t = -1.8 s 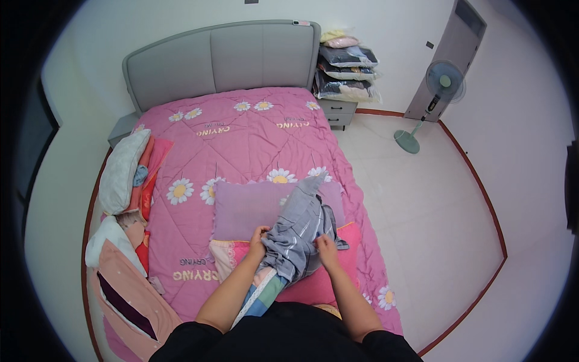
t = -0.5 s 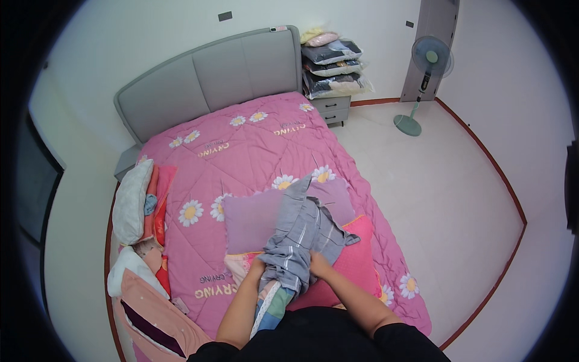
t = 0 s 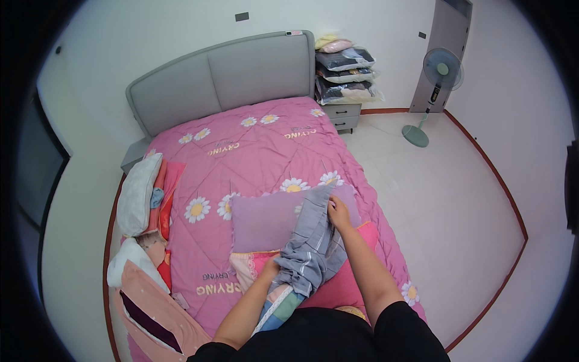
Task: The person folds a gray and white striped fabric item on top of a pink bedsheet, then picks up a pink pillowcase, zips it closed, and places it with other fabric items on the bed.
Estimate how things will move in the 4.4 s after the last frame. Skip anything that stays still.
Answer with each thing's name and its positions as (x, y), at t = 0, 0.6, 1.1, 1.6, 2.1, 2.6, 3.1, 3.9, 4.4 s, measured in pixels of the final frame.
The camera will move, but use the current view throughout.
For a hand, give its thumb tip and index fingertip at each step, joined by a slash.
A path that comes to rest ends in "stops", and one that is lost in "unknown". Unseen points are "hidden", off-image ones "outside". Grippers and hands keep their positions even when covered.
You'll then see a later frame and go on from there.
gray and white striped pillowcase: (311, 244) (322, 246) (314, 251) (313, 239) (312, 245) (320, 245) (321, 248) (323, 249) (326, 258)
blue and green patchwork pillow: (280, 306) (286, 313) (283, 311) (280, 308) (282, 307) (294, 311) (285, 311) (298, 313) (298, 316)
left hand: (285, 258)/(291, 253) (293, 265)/(298, 262) (290, 263)/(293, 261) (287, 261)/(291, 257) (286, 261)/(291, 257) (297, 270)/(297, 271) (300, 247)/(306, 255) (304, 244)/(305, 249) (312, 252)/(307, 250)
right hand: (327, 202)/(329, 198) (330, 190)/(331, 188) (314, 208)/(315, 199) (328, 226)/(330, 229) (324, 235)/(327, 239) (337, 203)/(340, 201) (338, 195)/(335, 198) (340, 237)/(340, 241) (342, 206)/(348, 213)

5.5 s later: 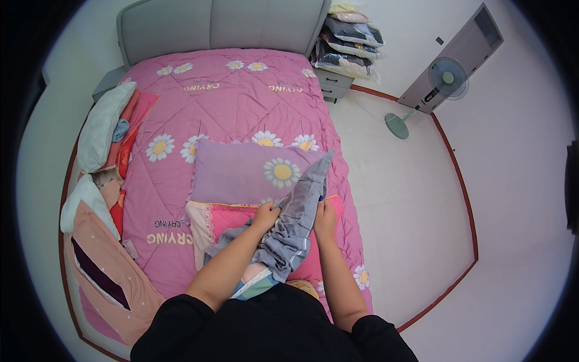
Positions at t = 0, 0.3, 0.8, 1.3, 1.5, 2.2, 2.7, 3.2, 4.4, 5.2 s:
gray and white striped pillowcase: (293, 223) (293, 224) (283, 213) (274, 200) (274, 197) (270, 196) (249, 210) (259, 211) (249, 214) (256, 209)
blue and green patchwork pillow: (255, 281) (257, 281) (239, 279) (226, 269) (218, 267) (216, 267) (213, 270) (218, 279) (190, 253) (207, 241)
left hand: (278, 210)/(274, 212) (277, 214)/(272, 213) (264, 212)/(270, 203) (243, 202)/(252, 202) (223, 205)/(227, 204) (213, 227)/(215, 212) (204, 238)/(210, 222) (216, 245)/(222, 232) (165, 223)/(167, 213) (198, 224)/(186, 219)
right hand: (321, 202)/(320, 208) (319, 206)/(319, 211) (293, 223)/(298, 213) (263, 237)/(258, 234) (270, 236)/(281, 219) (236, 234)/(242, 230) (244, 195)/(240, 182) (275, 182)/(255, 175) (311, 187)/(308, 172) (309, 198)/(309, 184)

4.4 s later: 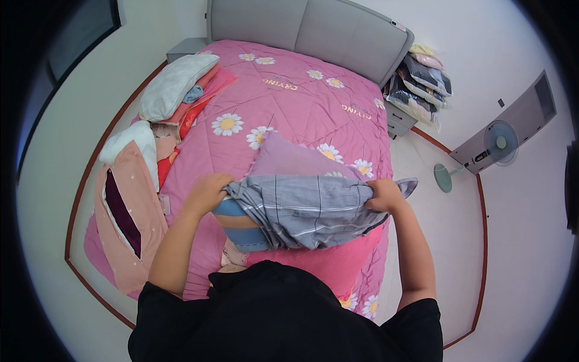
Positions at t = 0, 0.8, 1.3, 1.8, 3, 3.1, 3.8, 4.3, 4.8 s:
gray and white striped pillowcase: (309, 210) (310, 210) (310, 212) (306, 207) (304, 202) (306, 203) (311, 200) (304, 194) (314, 192)
blue and green patchwork pillow: (241, 226) (253, 223) (251, 206) hidden hidden hidden (248, 193) (253, 186) (271, 186)
left hand: (225, 191)/(231, 183) (250, 205)/(239, 197) (270, 220)/(261, 217) (232, 208)/(234, 209) (219, 201)/(220, 198) (228, 202)/(229, 199) (268, 234)/(274, 228) (237, 228)/(238, 222) (276, 226)/(254, 211)
right hand: (369, 205)/(369, 192) (360, 216)/(363, 203) (360, 217)/(365, 204) (367, 210)/(373, 200) (377, 240)/(376, 243) (375, 244)/(376, 247) (252, 211)/(249, 200) (248, 220)/(252, 215) (275, 219)/(279, 219)

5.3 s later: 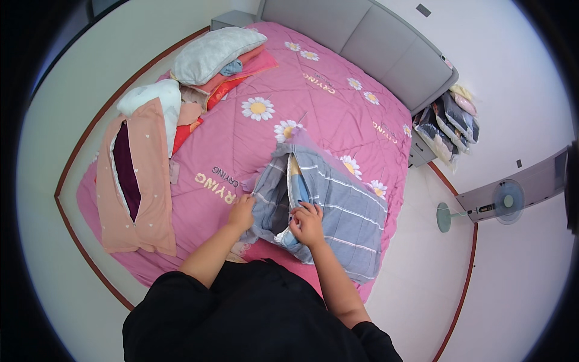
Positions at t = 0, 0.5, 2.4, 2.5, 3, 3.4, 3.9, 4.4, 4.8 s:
gray and white striped pillowcase: (329, 208) (332, 210) (325, 217) (325, 219) (326, 220) (336, 221) (335, 220) (324, 225) (325, 224)
blue and green patchwork pillow: (296, 188) (298, 192) (276, 194) (273, 197) (273, 200) (295, 220) (280, 211) hidden hidden
left hand: (248, 212)/(254, 201) (266, 235)/(269, 232) (269, 238)/(271, 233) (268, 240)/(270, 233) (253, 214)/(261, 211) (284, 222)/(289, 215) (281, 244)/(284, 237) (279, 253)/(282, 248) (283, 253)/(286, 249)
right hand: (294, 222)/(297, 222) (296, 226)/(298, 224) (268, 240)/(265, 228) (270, 245)/(267, 236) (272, 246)/(274, 248) (301, 251)/(306, 251) (300, 232)/(298, 224) (271, 221)/(269, 215) (277, 221)/(276, 208)

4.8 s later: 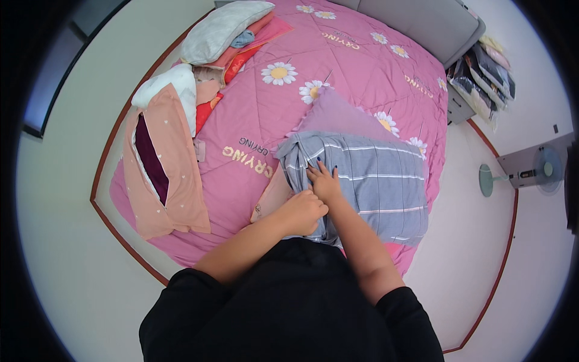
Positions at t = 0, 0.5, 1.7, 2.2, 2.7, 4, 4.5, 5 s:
gray and white striped pillowcase: (360, 186) (360, 179) (355, 183) (361, 187) (352, 186) stops
left hand: (314, 221)/(316, 217) (326, 219)/(331, 215) (296, 144)/(292, 144) (309, 159)/(303, 154) (294, 191)/(284, 184) (277, 181)/(275, 177) (283, 189)/(284, 188) (269, 179)/(269, 181)
right hand: (309, 186)/(308, 173) (309, 170)/(304, 168) (310, 168)/(305, 152) (323, 183)/(332, 166) (312, 204)/(321, 204) (326, 217)/(324, 212) (394, 236)/(389, 241) (421, 227)/(415, 226)

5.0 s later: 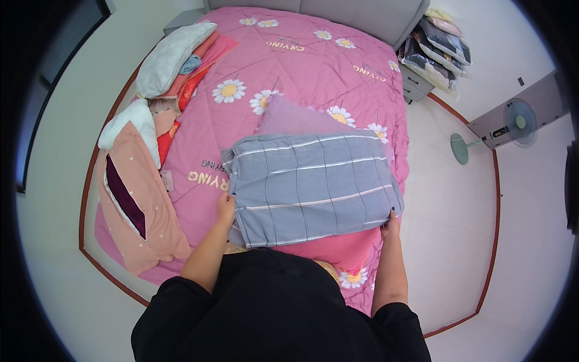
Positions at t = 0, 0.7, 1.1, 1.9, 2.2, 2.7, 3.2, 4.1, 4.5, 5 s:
gray and white striped pillowcase: (313, 188) (304, 187) (308, 182) (260, 124) (273, 126) (321, 189) (315, 189) (313, 183) stops
left hand: (233, 196)/(234, 198) (223, 200)/(222, 202) (227, 202)/(228, 203) (227, 205)/(231, 204) (218, 200)/(222, 201) (258, 194)/(259, 194) (250, 218)/(251, 220) (266, 193)/(262, 192) (269, 190)/(260, 189) (275, 189)/(282, 190)
right hand: (394, 209)/(389, 210) (387, 200)/(385, 203) (395, 154)/(397, 159) outside/(224, 21) outside (428, 210)/(432, 208) (272, 211)/(283, 212) (275, 207)/(282, 211) (281, 207)/(288, 213) (270, 215)/(277, 214)

